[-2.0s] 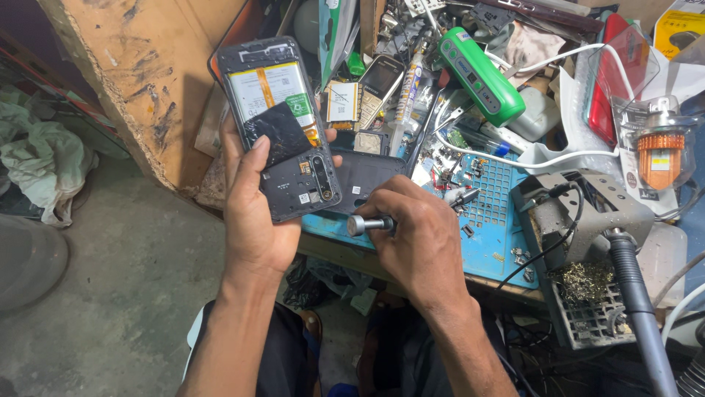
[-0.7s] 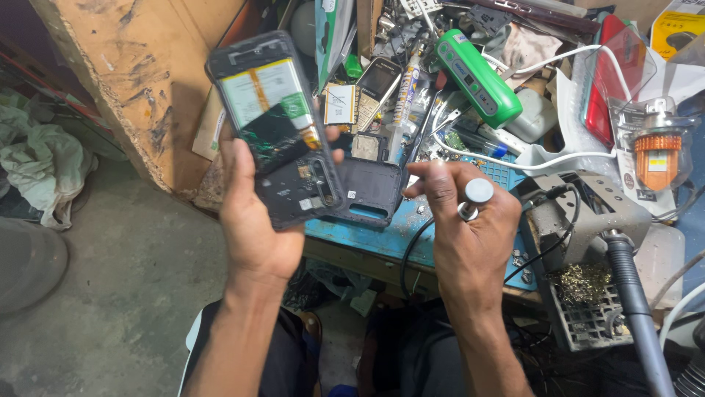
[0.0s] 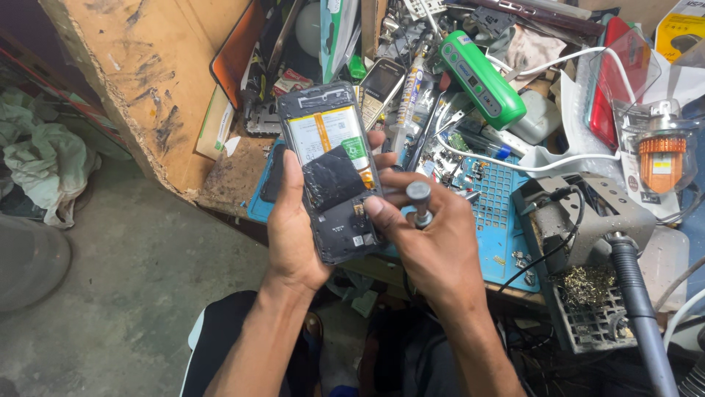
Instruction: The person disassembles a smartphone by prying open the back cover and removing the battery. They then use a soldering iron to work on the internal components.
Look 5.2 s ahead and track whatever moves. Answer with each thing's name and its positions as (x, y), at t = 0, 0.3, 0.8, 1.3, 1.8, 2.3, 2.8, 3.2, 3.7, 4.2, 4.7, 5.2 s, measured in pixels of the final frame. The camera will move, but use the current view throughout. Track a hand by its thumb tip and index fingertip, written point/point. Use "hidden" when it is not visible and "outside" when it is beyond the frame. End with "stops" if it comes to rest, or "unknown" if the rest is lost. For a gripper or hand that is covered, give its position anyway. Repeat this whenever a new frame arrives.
opened black smartphone: (332, 172) (335, 175) (350, 175) (340, 171) (327, 167) (321, 164) (329, 170) (356, 186) (384, 201) (378, 167) (343, 211) (340, 203)
white and yellow phone battery: (328, 141) (331, 147) (351, 153) (339, 152) (327, 148) (320, 146) (329, 152) (358, 171) (386, 193) (396, 167) (358, 229) (348, 225)
grey precision screwdriver: (422, 214) (462, 210) (429, 210) (427, 214) (411, 216) (421, 208) (396, 216) (463, 199) (469, 196) (482, 187) (437, 205) (411, 209)
left hand: (276, 150)/(361, 125) (278, 153)/(353, 128) (295, 148)/(378, 136) (283, 149)/(361, 121) (268, 149)/(350, 119) (261, 148)/(339, 112) (276, 146)/(345, 116) (361, 196)/(357, 131) (386, 246)/(385, 149) (326, 165)/(306, 124) (309, 154)/(310, 122) (313, 153)/(342, 119)
right hand: (373, 203)/(379, 185) (419, 176)/(406, 180) (379, 191)/(368, 182) (371, 209)/(372, 218) (356, 228)/(381, 213) (366, 210)/(381, 195) (358, 221)/(374, 215) (407, 184)/(416, 163) (410, 182)/(422, 160) (423, 188)/(449, 174) (388, 210)/(390, 202) (370, 212)/(369, 215)

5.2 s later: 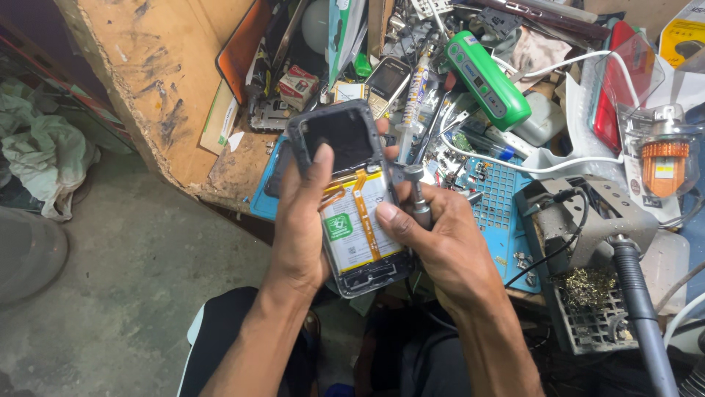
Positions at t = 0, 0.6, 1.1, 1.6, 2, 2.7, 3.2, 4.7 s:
grey precision screwdriver: (420, 206) (486, 203) (436, 193) (430, 192) (425, 195) (410, 242) (425, 203) (387, 222)
left hand: (326, 147)/(353, 115) (296, 144)/(344, 106) (296, 147)/(349, 111) (303, 148)/(366, 126) (302, 147)/(365, 123) (289, 142)/(359, 121) (305, 145)/(382, 141) (304, 148)/(382, 140)
right hand: (380, 208)/(377, 211) (553, 164)/(453, 203) (448, 177)/(410, 178) (452, 176)/(402, 179) (448, 175)/(400, 186) (417, 213)/(385, 245) (441, 190)/(396, 184) (397, 217)/(363, 208)

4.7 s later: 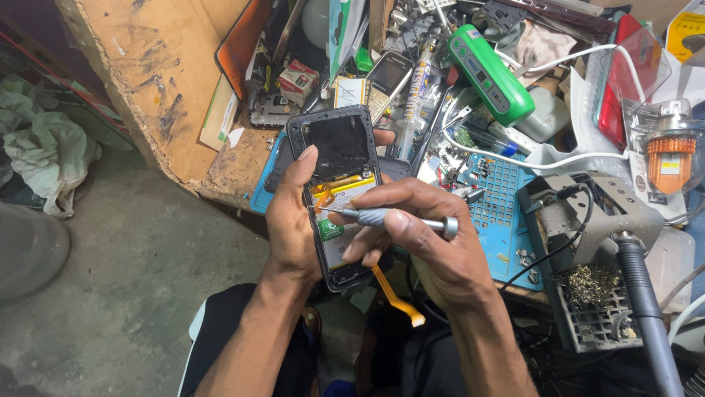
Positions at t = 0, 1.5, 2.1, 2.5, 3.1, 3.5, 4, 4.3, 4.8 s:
opened black smartphone: (337, 198) (341, 197) (334, 189) (336, 189) (333, 187) (338, 190) (345, 195) (364, 207) (368, 208)
white and yellow phone battery: (344, 222) (348, 213) (344, 214) (346, 215) (344, 212) (349, 216) (353, 222) (365, 233) (370, 234)
grey precision screwdriver: (386, 219) (382, 239) (450, 189) (451, 189) (436, 201) (453, 178) (448, 184) (459, 168) (450, 168)
left hand: (302, 145)/(381, 137) (305, 146)/(382, 133) (290, 141)/(358, 114) (291, 143)/(358, 116) (289, 147)/(356, 117) (296, 146)/(362, 117) (321, 153)/(373, 125) (341, 161)/(394, 148) (338, 148)/(399, 151)
right hand: (395, 215)/(361, 205) (392, 235)/(358, 236) (438, 177)/(421, 168) (431, 177)/(415, 169) (394, 184)/(398, 179) (449, 166)/(424, 160) (419, 176)/(411, 166) (464, 148)/(429, 166) (470, 148)/(427, 166)

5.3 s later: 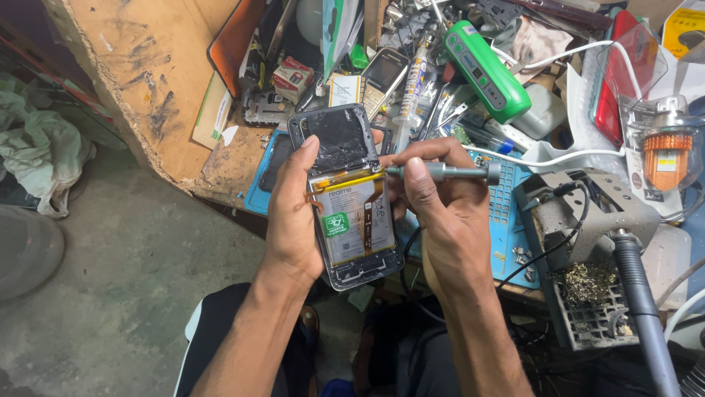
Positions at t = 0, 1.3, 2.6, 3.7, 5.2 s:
opened black smartphone: (346, 196) (301, 176) (303, 169) (319, 160) (331, 167)
white and yellow phone battery: (354, 219) (374, 202) (337, 221) (351, 196) (369, 204)
grey precision screwdriver: (432, 172) (446, 196) (416, 218) (425, 202) (434, 202)
left hand: (308, 136)/(369, 132) (242, 131)/(298, 105) (235, 125)/(298, 104) (335, 175)/(328, 114) (295, 134)/(309, 117)
right hand: (412, 162)/(401, 165) (407, 208)/(424, 193) (384, 231)/(392, 180) (396, 221)/(385, 193) (382, 210)/(395, 177)

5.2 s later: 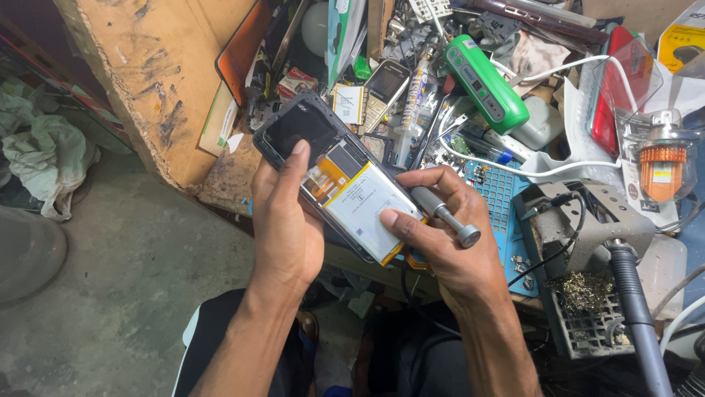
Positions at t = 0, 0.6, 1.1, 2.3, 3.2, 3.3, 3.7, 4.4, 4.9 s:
opened black smartphone: (336, 174) (391, 132) (387, 148) (400, 132) (363, 159) (363, 159) (354, 159) (313, 156) (281, 149)
white and yellow phone battery: (372, 211) (414, 180) (409, 185) (421, 177) (393, 196) (393, 196) (384, 198) (334, 192) (304, 188)
grey precision screwdriver: (436, 210) (485, 202) (479, 203) (493, 202) (465, 203) (465, 203) (455, 205) (439, 208) (404, 187)
dark phone back cover: (373, 179) (373, 179) (373, 179) (336, 184) (319, 185) (319, 185) (340, 210) stops
left hand: (301, 141)/(315, 125) (253, 139)/(245, 119) (326, 180)/(307, 140) (330, 174)/(321, 150) (314, 154)/(303, 143) (312, 155)/(303, 138) (291, 150)/(276, 126) (330, 163)/(311, 131) (300, 159)/(276, 120)
right hand: (385, 216)/(399, 184) (426, 187)/(452, 157) (419, 191)/(445, 165) (433, 186)/(460, 156) (408, 202)/(425, 173) (407, 201)/(424, 172) (399, 204)/(416, 175) (399, 185)/(397, 171) (385, 214)/(409, 193)

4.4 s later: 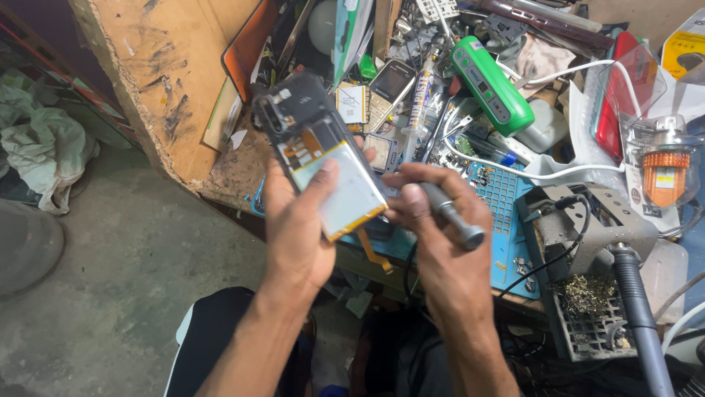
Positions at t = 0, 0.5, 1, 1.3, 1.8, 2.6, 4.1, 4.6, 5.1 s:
opened black smartphone: (318, 153) (286, 146) (271, 148) (270, 148) (279, 154) (332, 159) (330, 158) (329, 154) (325, 153)
white and yellow phone battery: (338, 190) (308, 185) (297, 187) (297, 189) (301, 192) (344, 201) (344, 201) (344, 197) (341, 195)
grey precision screwdriver: (444, 208) (408, 187) (366, 190) (401, 166) (450, 154) (436, 188) (435, 197) stops
green rotary glue remover tool: (492, 85) (492, 85) (492, 85) (492, 85) (492, 85) (492, 85) (487, 75) (499, 67) (477, 164)
left hand: (335, 161)/(317, 129) (305, 156)/(282, 116) (293, 158)/(275, 127) (292, 159)/(270, 129) (297, 163)/(278, 129) (346, 174)/(334, 140) (345, 174)/(328, 142) (345, 169)/(330, 135) (342, 170)/(328, 132)
right hand: (404, 185)/(402, 171) (389, 214)/(413, 193) (363, 203)/(385, 191) (404, 183)/(414, 175) (446, 178)/(468, 157) (430, 200)/(443, 196) (489, 112)/(505, 64) (487, 100)/(510, 80) (543, 157)/(514, 129)

